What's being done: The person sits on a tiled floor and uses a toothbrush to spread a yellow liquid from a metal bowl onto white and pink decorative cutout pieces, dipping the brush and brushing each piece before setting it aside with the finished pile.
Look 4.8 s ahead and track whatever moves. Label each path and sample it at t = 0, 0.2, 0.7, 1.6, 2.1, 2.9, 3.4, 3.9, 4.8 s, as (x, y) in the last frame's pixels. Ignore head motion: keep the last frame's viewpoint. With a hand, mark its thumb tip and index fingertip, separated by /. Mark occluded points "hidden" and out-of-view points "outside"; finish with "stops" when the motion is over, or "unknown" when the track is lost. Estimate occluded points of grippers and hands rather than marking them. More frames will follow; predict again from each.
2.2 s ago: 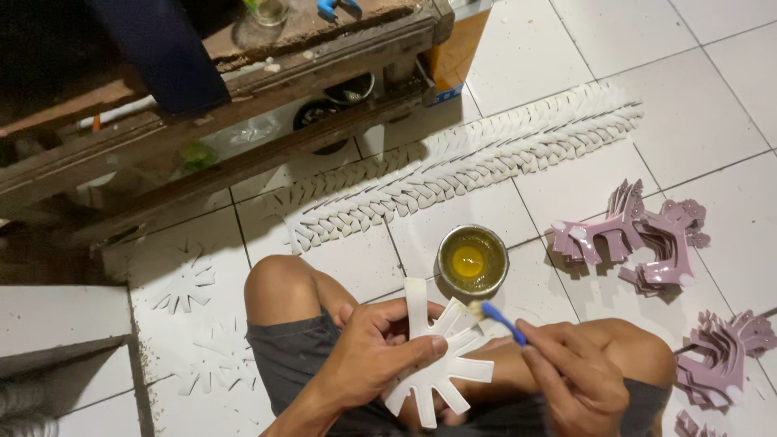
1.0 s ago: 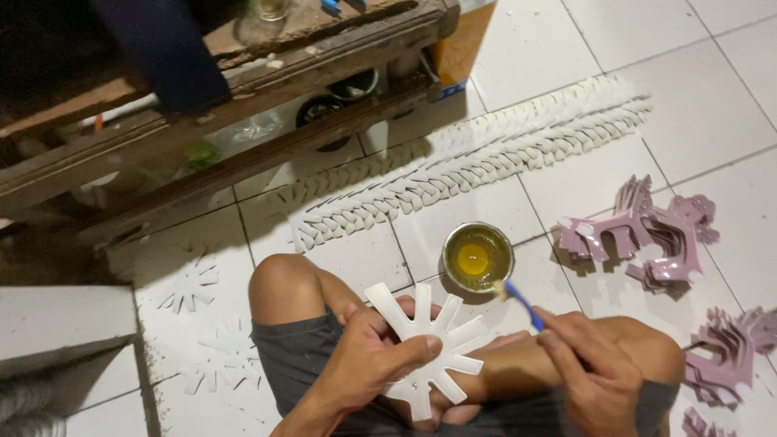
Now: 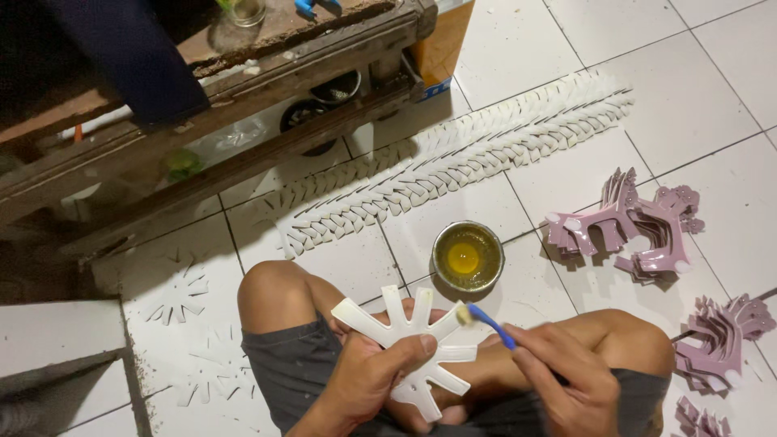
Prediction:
blue toothbrush: (499, 331) (515, 329) (520, 288) (537, 302) (495, 304) (487, 308) (488, 303) (510, 278) (492, 258)
white star-shaped cutout: (413, 346) (410, 344) (411, 338) (400, 307) (411, 307) (386, 293) (387, 289) (160, 259) (276, 234)
left hand: (427, 342)/(442, 316) (426, 338)/(441, 310) (415, 329)/(431, 303) (393, 296)/(399, 267) (401, 294)/(408, 264) (420, 295)/(423, 270) (419, 299)/(420, 277) (176, 258)/(173, 257) (271, 229)/(272, 228)
right hand: (521, 354)/(515, 326) (524, 348)/(521, 319) (535, 318)/(532, 293) (548, 332)/(546, 309) (520, 334)/(517, 310) (504, 339)/(498, 316) (516, 338)/(510, 318) (396, 289)/(370, 295) (357, 312)/(319, 331)

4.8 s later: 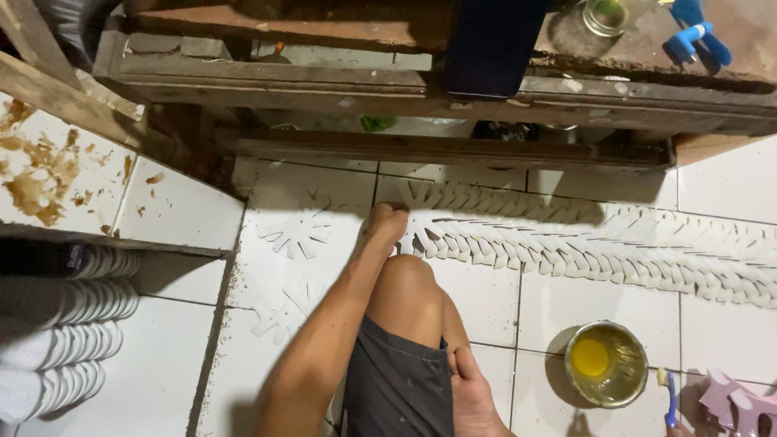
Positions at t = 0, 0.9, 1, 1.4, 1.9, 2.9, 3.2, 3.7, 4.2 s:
blue toothbrush: (671, 404) (653, 372) (651, 375) (616, 380) outside outside outside outside outside
white star-shaped cutout: (295, 227) (300, 220) (300, 227) (288, 267) (370, 296) outside outside outside outside
left hand: (405, 211)/(403, 209) (314, 218)/(291, 205) (313, 232)/(293, 217) (293, 275)/(280, 268) (359, 276)/(354, 276) outside outside outside outside
right hand: (462, 350)/(418, 346) (468, 348)/(430, 345) (462, 347)/(423, 349) (621, 390)/(621, 373) outside outside outside outside outside

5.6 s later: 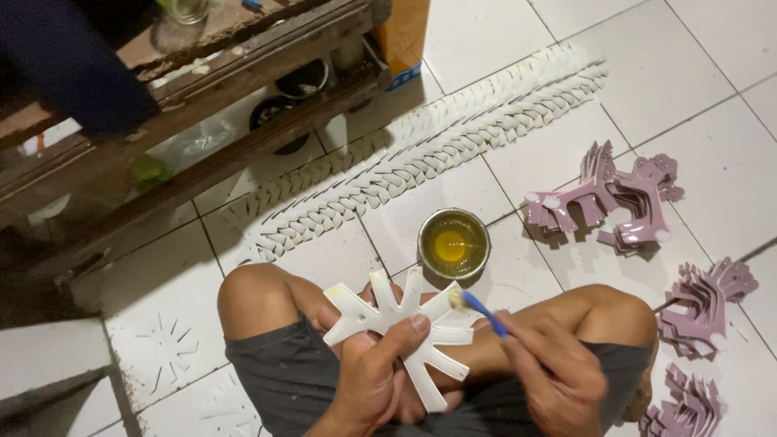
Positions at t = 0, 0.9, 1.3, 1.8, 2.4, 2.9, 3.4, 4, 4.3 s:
blue toothbrush: (490, 317) (480, 284) (496, 287) (475, 290) (485, 292) (509, 277) (469, 296) (512, 261) (506, 242)
white star-shaped cutout: (401, 328) (384, 303) (382, 302) (373, 287) (383, 284) (352, 268) (363, 265) (190, 239) (182, 263)
left hand: (416, 324)/(410, 287) (395, 291)/(379, 263) (405, 298)/(411, 280) (392, 282)/(406, 269) (414, 291)/(423, 279) (395, 279)/(405, 271) (399, 269)/(414, 263) (223, 260)/(230, 265) (190, 261)/(195, 257)
right hand: (509, 329)/(507, 303) (501, 317)/(502, 291) (486, 310)/(482, 299) (487, 321)/(484, 295) (465, 317)/(467, 305) (511, 304)/(509, 279) (491, 320)/(487, 297) (511, 261)/(504, 245) (332, 309)/(300, 330)

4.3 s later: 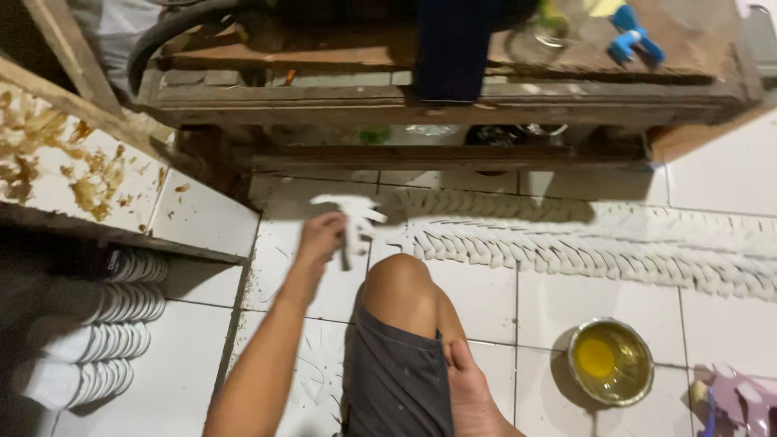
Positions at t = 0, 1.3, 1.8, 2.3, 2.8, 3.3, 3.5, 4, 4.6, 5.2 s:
blue toothbrush: (711, 419) (671, 380) (660, 376) (648, 372) (652, 384) (637, 372) (617, 365) outside outside outside
white star-shaped cutout: (351, 218) (393, 229) (400, 221) stops
white star-shaped cutout: (318, 374) (318, 374) (318, 374) (318, 374) (298, 375) (297, 342) (322, 306) outside outside outside
left hand: (348, 216)/(352, 215) (376, 223)/(374, 222) (329, 257)/(324, 247) (304, 280)/(283, 268) (333, 368)/(302, 366) (300, 332)/(288, 329) (308, 308)/(309, 309) (561, 417)/(562, 392) outside outside
right hand: (451, 342)/(413, 342) (469, 354)/(429, 355) (475, 344)/(437, 341) (469, 340)/(434, 339) (567, 343)/(545, 334) (648, 392)/(649, 375) (631, 389)/(630, 374) outside outside outside

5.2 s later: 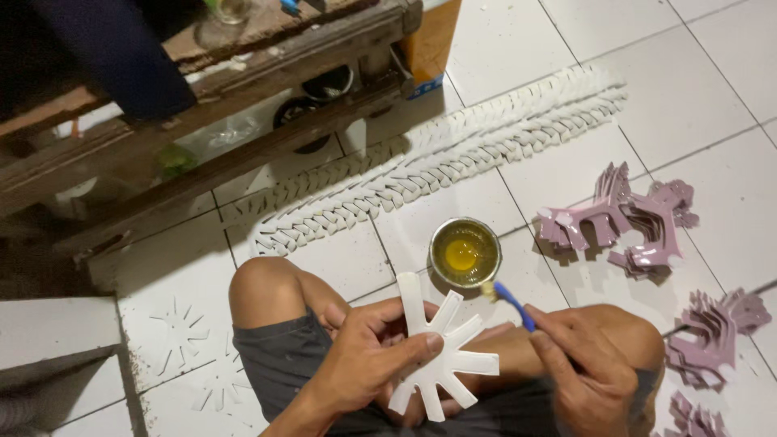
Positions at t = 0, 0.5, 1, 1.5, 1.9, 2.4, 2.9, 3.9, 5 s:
blue toothbrush: (520, 310) (503, 295) (494, 319) (533, 290) (518, 318) (509, 285) (504, 306) (498, 288) (502, 305)
white star-shaped cutout: (438, 352) (439, 364) (428, 350) (410, 336) (414, 330) (423, 336) (410, 308) (405, 293) (376, 274)
left hand: (435, 343)/(446, 322) (434, 349)/(446, 327) (437, 349)/(449, 321) (426, 340)/(435, 316) (430, 333)/(444, 309) (426, 328)/(440, 301) (418, 304)/(429, 277) (410, 295)/(402, 261) (410, 284)/(413, 268)
right hand: (535, 333)/(536, 305) (529, 326)/(526, 300) (520, 344)/(517, 316) (541, 319)/(540, 293) (528, 338)/(527, 313) (527, 318)/(526, 293) (518, 337)/(519, 314) (513, 326)/(512, 303) (506, 332)/(506, 306)

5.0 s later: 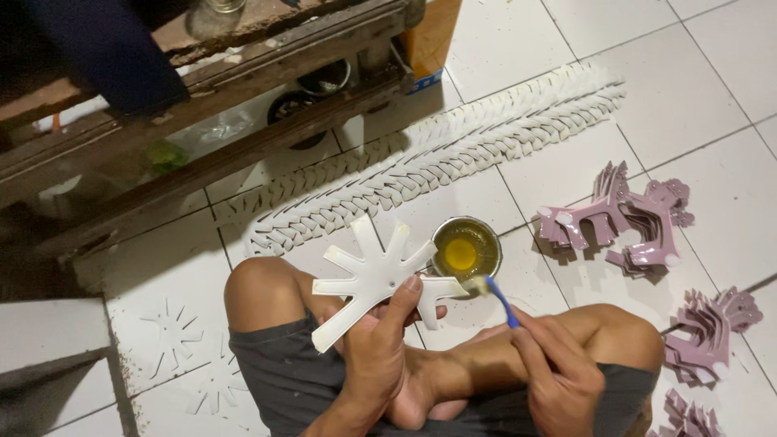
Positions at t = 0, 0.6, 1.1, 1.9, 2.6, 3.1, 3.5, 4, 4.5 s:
blue toothbrush: (506, 307) (525, 273) (510, 254) (492, 229) (483, 245) (477, 256) (476, 253) (613, 278) (504, 314)
white star-shaped cutout: (382, 279) (172, 243) (226, 245) (239, 243) stops
white star-shaped cutout: (171, 334) (171, 334) (171, 334) (171, 334) (171, 334) (165, 330) (224, 290) (393, 333) (430, 368)
left hand: (413, 287)/(416, 270) (207, 259)/(202, 250) (227, 235)/(233, 235) (251, 237)/(251, 244) (144, 307)/(141, 303) (184, 317)/(162, 321) (214, 292)/(211, 278) (393, 312)/(395, 295) (435, 344)/(443, 314)
right hand: (510, 334)/(510, 308) (521, 257)/(502, 238) (366, 303)/(333, 317) (367, 311)/(331, 326) (363, 305)/(329, 319) (368, 296)/(346, 302) (489, 269)/(487, 258) (610, 308)/(613, 288) (513, 338)/(510, 312)

